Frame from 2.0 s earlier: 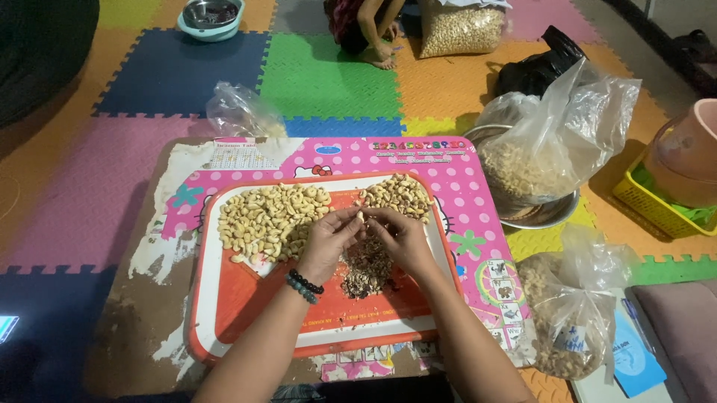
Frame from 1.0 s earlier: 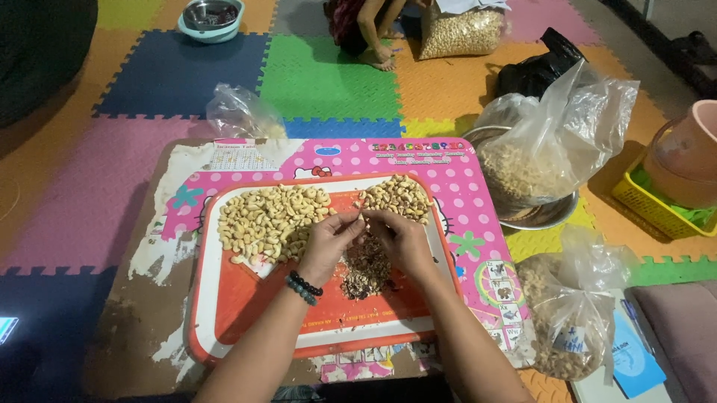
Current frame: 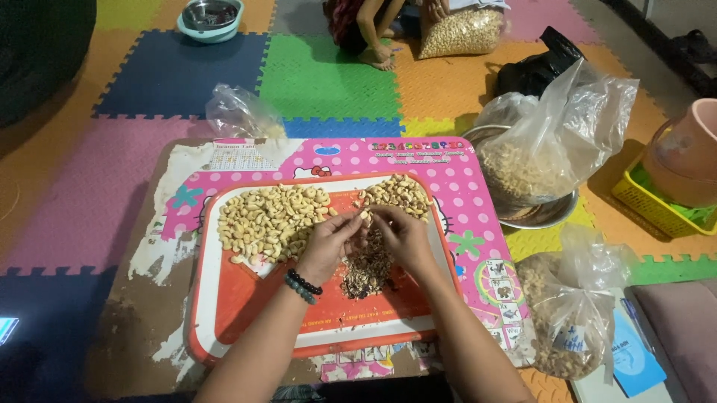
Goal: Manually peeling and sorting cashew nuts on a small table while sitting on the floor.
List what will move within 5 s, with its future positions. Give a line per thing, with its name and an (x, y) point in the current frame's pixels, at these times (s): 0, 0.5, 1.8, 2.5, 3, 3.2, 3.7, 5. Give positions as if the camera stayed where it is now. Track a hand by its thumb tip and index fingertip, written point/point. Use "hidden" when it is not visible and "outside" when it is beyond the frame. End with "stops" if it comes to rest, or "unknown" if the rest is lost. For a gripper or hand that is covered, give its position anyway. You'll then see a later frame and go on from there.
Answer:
left hand: (359, 218)/(363, 217) (362, 220)/(357, 209) (357, 215)/(352, 205) (362, 217)/(354, 210) (363, 219)/(359, 208) (363, 217)/(358, 209) (360, 222)/(357, 212) (354, 220)/(356, 216)
right hand: (375, 223)/(370, 214) (367, 218)/(362, 204) (362, 224)/(357, 208) (363, 226)/(358, 214) (364, 225)/(360, 216) (363, 224)/(359, 216) (360, 228)/(357, 211) (364, 224)/(358, 207)

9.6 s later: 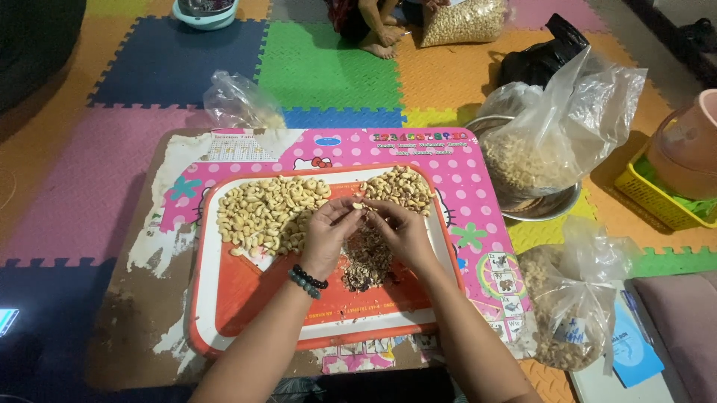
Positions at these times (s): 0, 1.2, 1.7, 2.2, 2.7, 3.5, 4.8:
left hand: (360, 212)/(355, 200) (355, 209)/(360, 202) (360, 210)/(361, 202) (325, 205)/(319, 186) (356, 219)/(358, 207) (357, 209)/(360, 206) (361, 214)/(357, 208)
right hand: (365, 213)/(361, 199) (378, 209)/(369, 199) (369, 218)/(362, 202) (421, 208)/(424, 181) (408, 219)/(414, 190) (376, 215)/(370, 197) (368, 217)/(363, 202)

